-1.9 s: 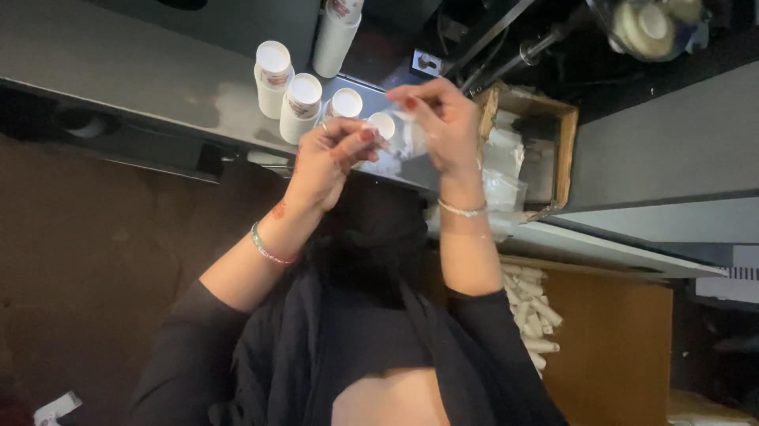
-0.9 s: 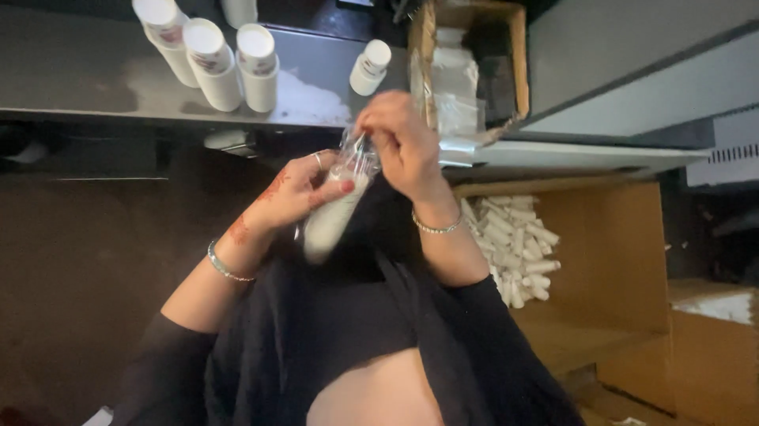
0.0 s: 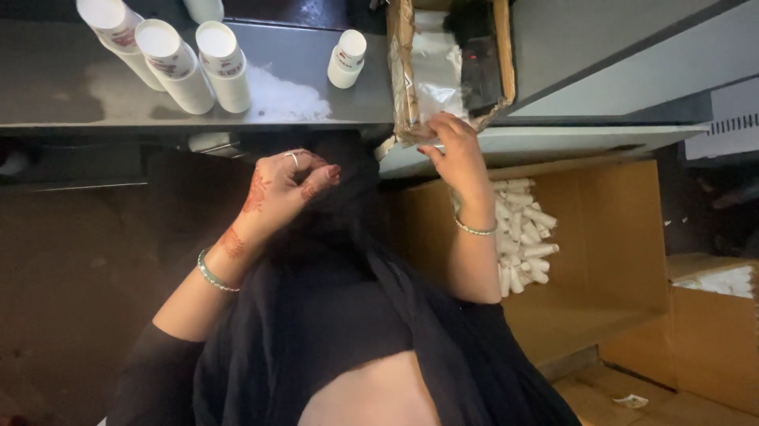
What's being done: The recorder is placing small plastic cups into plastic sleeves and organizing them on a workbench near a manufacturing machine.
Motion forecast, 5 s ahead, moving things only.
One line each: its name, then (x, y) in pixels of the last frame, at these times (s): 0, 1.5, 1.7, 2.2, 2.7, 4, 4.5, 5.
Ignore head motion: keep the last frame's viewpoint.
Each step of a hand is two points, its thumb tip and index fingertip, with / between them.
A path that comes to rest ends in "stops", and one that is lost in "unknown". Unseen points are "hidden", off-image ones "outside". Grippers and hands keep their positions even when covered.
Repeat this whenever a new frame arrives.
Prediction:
clear plastic sleeve: (434, 106) (317, 188) (309, 184) (290, 180) (281, 187) (282, 156) stops
stack of white paper cups: (204, 9) (204, 9) (204, 9) (204, 9) outside (266, 107) (260, 109) (253, 78)
small bunch of white paper cups: hidden hidden hidden hidden hidden (271, 83) (271, 86) (339, 26)
left hand: (332, 169)/(328, 172) (295, 165)/(291, 164) (262, 152)/(267, 141) (279, 145)/(281, 147) (259, 166)/(259, 167) (251, 151)/(256, 116) (248, 150)/(254, 120) (254, 145)/(253, 134)
right hand: (433, 139)/(437, 124) (329, 177)/(335, 173) (325, 181)/(337, 180) (312, 184)/(326, 181) outside (274, 108)/(269, 78) (275, 110)/(269, 81) (334, 46)/(345, 20)

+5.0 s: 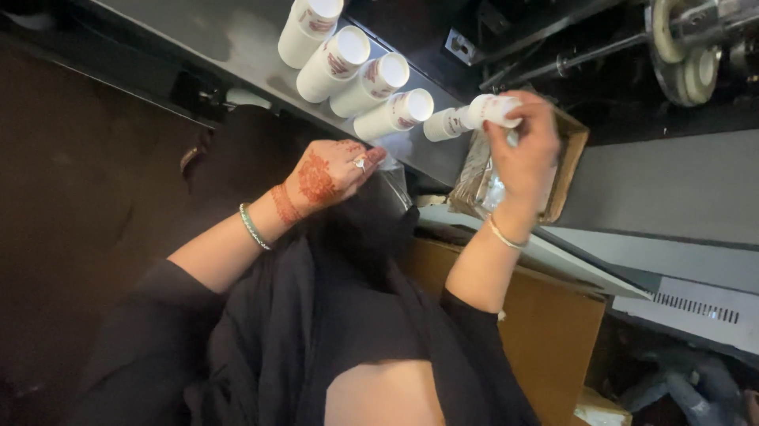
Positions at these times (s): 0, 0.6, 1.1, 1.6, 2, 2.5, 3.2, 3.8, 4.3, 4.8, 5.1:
clear plastic sleeve: (394, 183) (395, 214) (399, 227) (441, 154) (383, 172) (392, 216) (523, 279) hidden hidden hidden hidden
stack of white paper cups: (391, 115) (391, 115) (391, 115) (391, 115) (383, 161) (394, 222) (522, 278) hidden hidden hidden hidden
small bunch of white paper cups: (493, 111) (477, 113) stops
stack of white paper cups: hidden hidden hidden outside outside outside outside outside outside (390, 107) (396, 105)
clear plastic sleeve: hidden hidden hidden (383, 224) (371, 225) (361, 211) (342, 186) (328, 172) hidden hidden hidden
left hand: (378, 161)/(383, 153) (398, 186)/(414, 163) (411, 194)/(393, 193) (406, 121)/(414, 122) (353, 142)/(356, 141) (404, 156)/(406, 153) (375, 139)/(376, 138) (319, 98)/(306, 95) (326, 118)/(313, 116) (360, 125)/(351, 125) (387, 120)/(371, 135)
right hand: (481, 123)/(505, 113) (408, 180)/(409, 173) (411, 177)/(411, 181) (458, 100)/(458, 101) (394, 136)/(401, 125) (423, 172)/(426, 168) (532, 265)/(539, 262) (495, 34)/(492, 36) outside (412, 123)/(428, 92) (410, 123)/(428, 94)

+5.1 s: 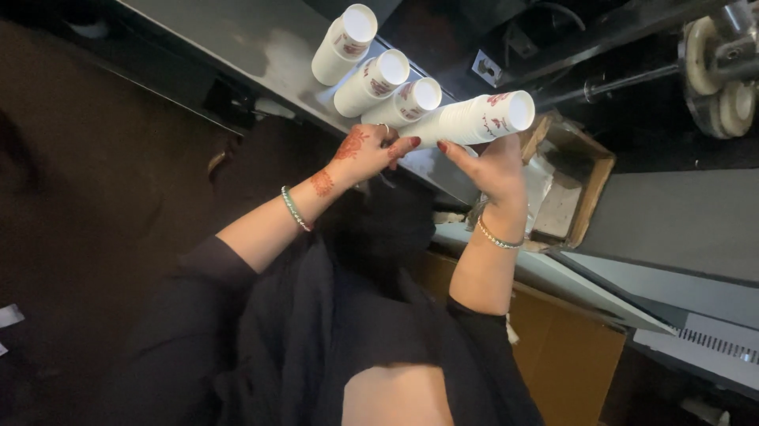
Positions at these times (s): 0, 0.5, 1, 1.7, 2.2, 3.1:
stack of white printed paper cups: (489, 117) (485, 119) (546, 132) (458, 151) (461, 159) (462, 149)
clear plastic sleeve: hidden (396, 192) hidden hidden hidden (354, 196)
left hand: (416, 142)/(400, 155) (421, 149)/(407, 164) (419, 151)/(399, 170) (404, 160)/(398, 165) (436, 175)/(418, 187) (400, 181)/(388, 180)
right hand: (439, 146)/(458, 119) (436, 149)/(455, 120) (495, 145)/(525, 115) (432, 174)/(455, 149) (449, 175)/(472, 146) (484, 170)/(506, 129)

